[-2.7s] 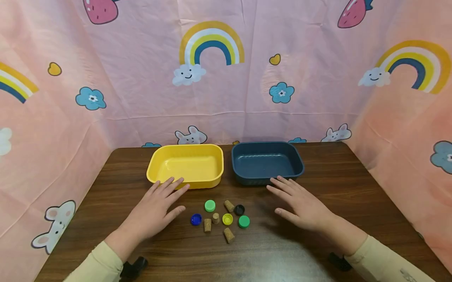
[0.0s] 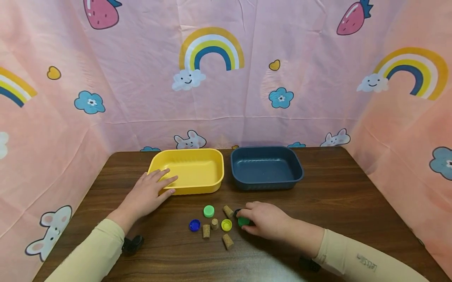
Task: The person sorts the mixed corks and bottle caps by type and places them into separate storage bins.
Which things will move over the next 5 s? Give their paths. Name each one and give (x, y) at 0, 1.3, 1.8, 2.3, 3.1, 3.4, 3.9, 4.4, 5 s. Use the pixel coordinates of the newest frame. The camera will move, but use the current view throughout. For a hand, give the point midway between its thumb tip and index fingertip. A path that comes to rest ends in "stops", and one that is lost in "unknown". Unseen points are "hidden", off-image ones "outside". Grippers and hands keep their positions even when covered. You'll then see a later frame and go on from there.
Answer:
darker green bottle cap: (244, 222) (215, 176) (198, 169) (192, 161) (189, 168) stops
right hand: (233, 223) (207, 176) (188, 169) (182, 161) (183, 168) (185, 169) (182, 169) (181, 164) (193, 172)

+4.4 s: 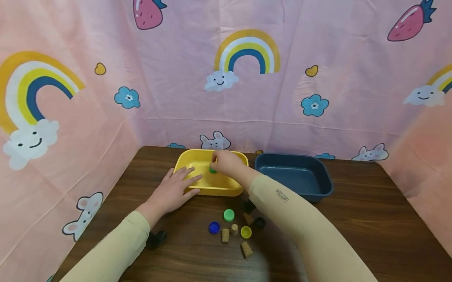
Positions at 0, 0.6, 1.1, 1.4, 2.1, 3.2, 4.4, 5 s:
black bottle cap: (259, 223) (259, 223) (259, 223) (259, 223) (259, 223) (261, 223) (260, 204) (246, 180)
right hand: (205, 164) (218, 174) (245, 204) (251, 211) (252, 219) (251, 223) (250, 204) (238, 179)

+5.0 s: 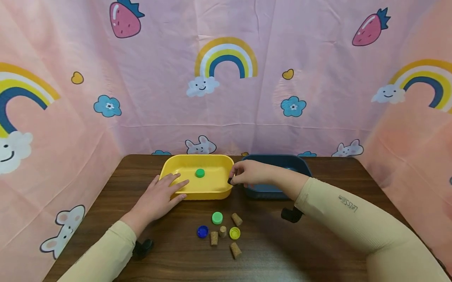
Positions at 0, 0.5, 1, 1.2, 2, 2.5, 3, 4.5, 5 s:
black bottle cap: (232, 182) (222, 168) (217, 164) (215, 164) (211, 172) (210, 172) hidden (214, 172) (214, 172)
right hand: (223, 181) (213, 169) (208, 164) (206, 165) (205, 172) (204, 170) (201, 168) (225, 208) (227, 214)

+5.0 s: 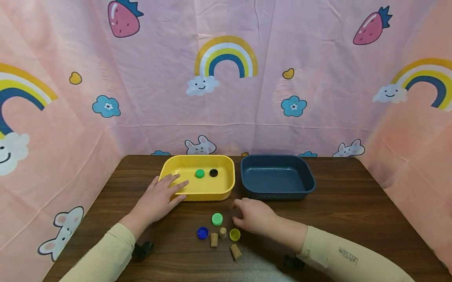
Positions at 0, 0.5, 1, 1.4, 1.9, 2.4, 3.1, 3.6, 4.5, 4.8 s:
brown cork: (237, 220) (236, 218) (236, 218) (237, 214) (240, 205) (246, 185) (257, 163) (257, 161) (255, 172) (255, 172)
right hand: (227, 215) (230, 221) (230, 222) (230, 217) (231, 208) (237, 185) (249, 164) (249, 161) (250, 173) (249, 174)

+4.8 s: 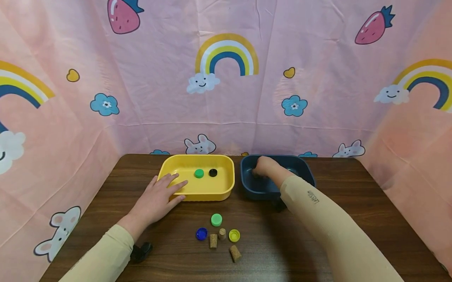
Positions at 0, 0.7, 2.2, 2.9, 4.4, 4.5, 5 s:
right hand: (249, 174) (249, 170) (243, 214) (230, 230) (226, 241) (226, 241) (229, 230)

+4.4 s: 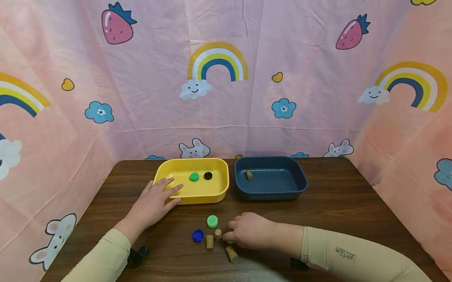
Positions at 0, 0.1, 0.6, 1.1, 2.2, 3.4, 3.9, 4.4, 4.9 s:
yellow bottle cap: (230, 240) (230, 240) (230, 229) (226, 212) (204, 171) (205, 182) stops
right hand: (222, 241) (222, 241) (225, 229) (218, 215) (197, 172) (199, 184) (198, 184) (197, 180) (200, 177)

